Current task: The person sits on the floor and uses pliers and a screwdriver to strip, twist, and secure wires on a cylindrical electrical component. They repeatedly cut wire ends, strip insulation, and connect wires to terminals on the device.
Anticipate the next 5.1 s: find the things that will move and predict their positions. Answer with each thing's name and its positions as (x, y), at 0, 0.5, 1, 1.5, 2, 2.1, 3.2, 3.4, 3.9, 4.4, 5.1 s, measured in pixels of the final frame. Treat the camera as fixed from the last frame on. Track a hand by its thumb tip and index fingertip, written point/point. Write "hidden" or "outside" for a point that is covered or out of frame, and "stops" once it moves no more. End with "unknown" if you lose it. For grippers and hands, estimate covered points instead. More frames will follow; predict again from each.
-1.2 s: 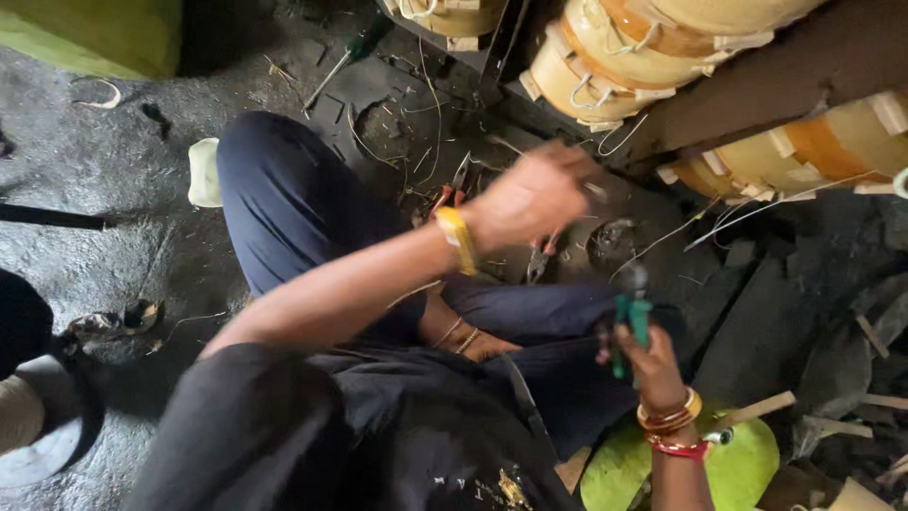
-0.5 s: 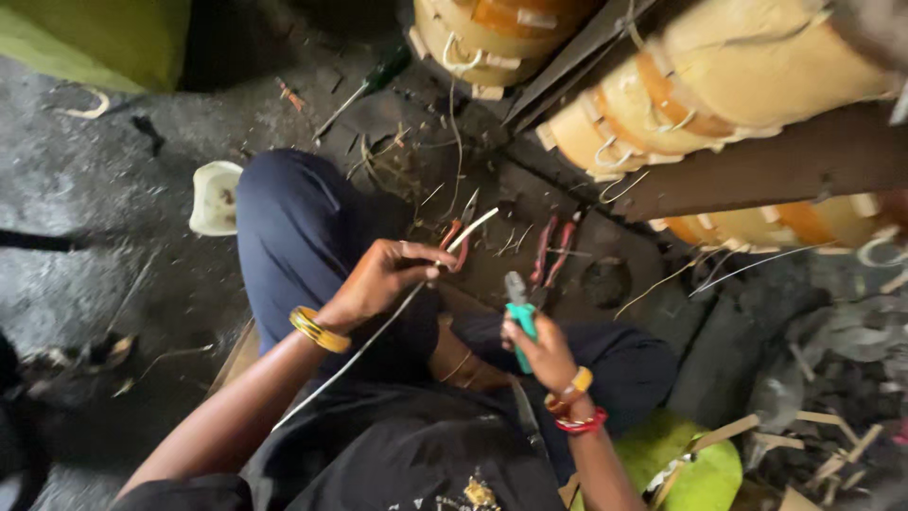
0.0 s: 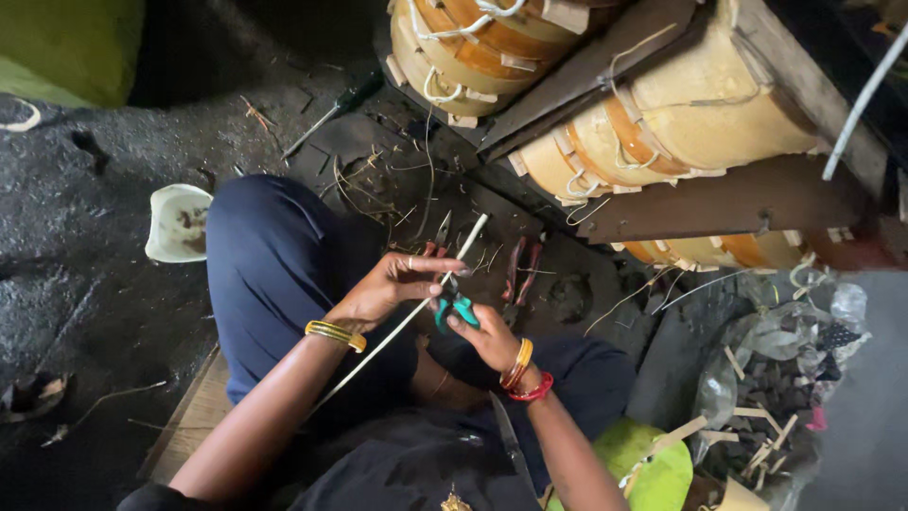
green-handled cutting pliers: (453, 301) (467, 299) (436, 327) (432, 337) (466, 321) (475, 317) stops
long white insulation sleeve: (402, 325) (413, 316) (408, 305) (369, 366) hidden hidden hidden hidden hidden hidden hidden
short white sleeve piece: hidden hidden hidden (413, 221) (533, 300) (583, 314) (632, 332) (633, 331) stops
thin coil lead wire: (624, 301) (624, 301) (624, 301) (624, 301) (624, 301) (624, 301) (680, 280) stops
left hand: (438, 291)/(458, 263) (447, 295)/(472, 267) (441, 257)/(457, 228) (414, 238)/(421, 208) (498, 328)/(531, 322) (546, 300)/(576, 291) (675, 306)/(675, 303) (672, 305)/(671, 302) (675, 305)/(677, 301) stops
right hand: (449, 320)/(442, 313) (454, 311)/(443, 313) (429, 342)/(431, 336) (418, 348)/(424, 322) (529, 310)/(526, 297) (576, 323)/(576, 314) (611, 347)/(634, 324) stops

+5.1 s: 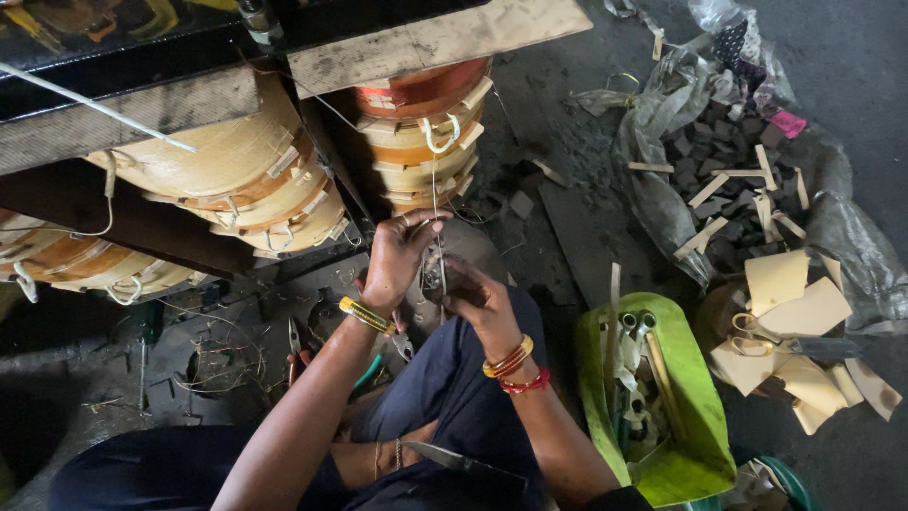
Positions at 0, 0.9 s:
short white sleeve piece: (441, 267) (438, 189)
thin coil lead wire: (434, 194) (440, 164)
left hand: (440, 225)/(446, 215) (394, 221)/(407, 223)
right hand: (446, 300)/(445, 265) (452, 192)/(451, 185)

